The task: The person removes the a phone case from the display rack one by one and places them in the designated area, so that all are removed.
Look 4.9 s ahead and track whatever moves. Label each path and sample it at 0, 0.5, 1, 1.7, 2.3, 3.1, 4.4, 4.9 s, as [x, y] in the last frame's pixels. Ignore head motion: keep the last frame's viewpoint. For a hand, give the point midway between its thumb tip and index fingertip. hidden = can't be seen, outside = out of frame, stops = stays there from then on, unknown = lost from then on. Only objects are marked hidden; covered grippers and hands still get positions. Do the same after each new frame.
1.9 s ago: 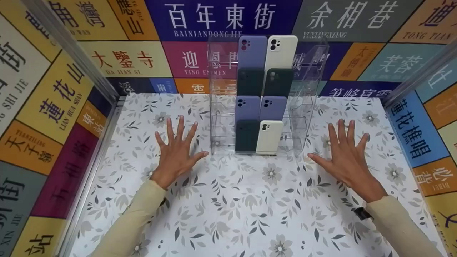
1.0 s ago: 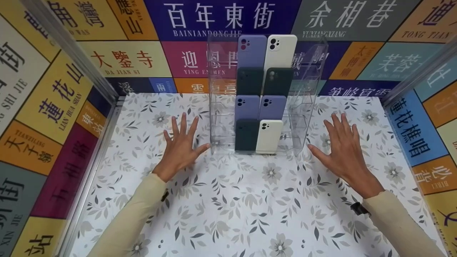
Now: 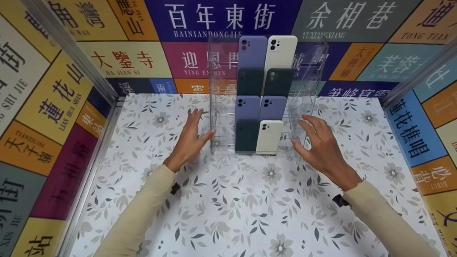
cream white phone case: [269, 137] [269, 137] [269, 137] [269, 137] [269, 137] [270, 141] [261, 153] [249, 161]
left hand: [213, 116] [217, 109] stops
right hand: [300, 127] [286, 130] [282, 127] [282, 126] [283, 124] [285, 129] [275, 137] [262, 141]

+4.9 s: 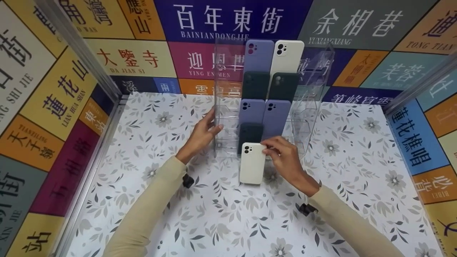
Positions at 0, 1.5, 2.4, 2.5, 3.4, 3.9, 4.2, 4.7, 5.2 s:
cream white phone case: [252, 163] [222, 181] [219, 182] stops
right hand: [265, 144] [234, 157] [231, 159] [230, 160] [237, 160] [247, 158] [252, 156] [261, 148] [263, 137]

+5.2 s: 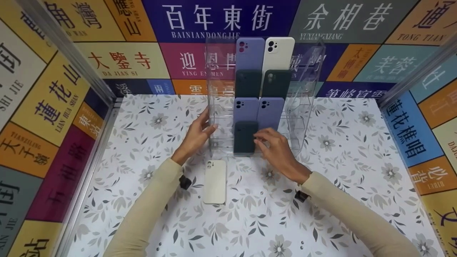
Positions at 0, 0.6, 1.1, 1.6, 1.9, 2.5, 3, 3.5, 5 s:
dark green phone case: [246, 137] [246, 137] [245, 137] [245, 138] [246, 139] [251, 143] [254, 154] [252, 163] [240, 182]
right hand: [258, 135] [258, 123] [257, 121] [257, 123] [259, 125] [264, 129] [266, 138] [263, 142] [251, 158]

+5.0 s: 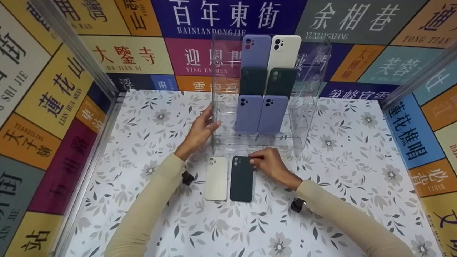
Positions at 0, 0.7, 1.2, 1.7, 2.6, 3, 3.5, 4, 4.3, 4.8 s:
lavender phone case: [273, 114] [273, 114] [273, 114] [273, 114] [273, 114] [273, 114] [273, 114] [274, 117] [277, 115] [282, 128]
right hand: [253, 155] [249, 157] [253, 154] [268, 148] [290, 115] [290, 102] [288, 98] [291, 102] [296, 101] [300, 112]

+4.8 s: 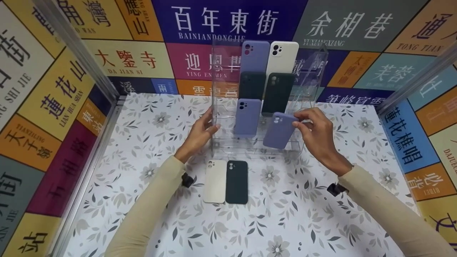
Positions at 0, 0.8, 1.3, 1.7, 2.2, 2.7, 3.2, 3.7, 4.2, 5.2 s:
lavender phone case: [280, 131] [277, 156] [274, 170] [268, 181] [262, 185] stops
right hand: [298, 116] [292, 140] [289, 149] [281, 158] [274, 161] [270, 161] [271, 158] [276, 148] [275, 129] [266, 104]

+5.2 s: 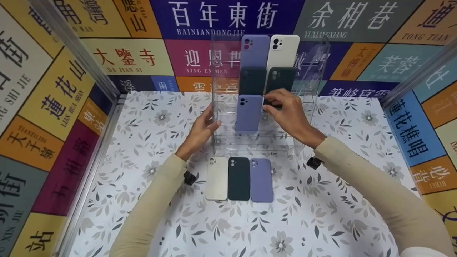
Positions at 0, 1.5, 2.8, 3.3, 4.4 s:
lavender phone case: [249, 113] [266, 112] [296, 132] [301, 143] [297, 171]
right hand: [267, 100] [282, 97] [314, 117] [317, 128] [308, 147]

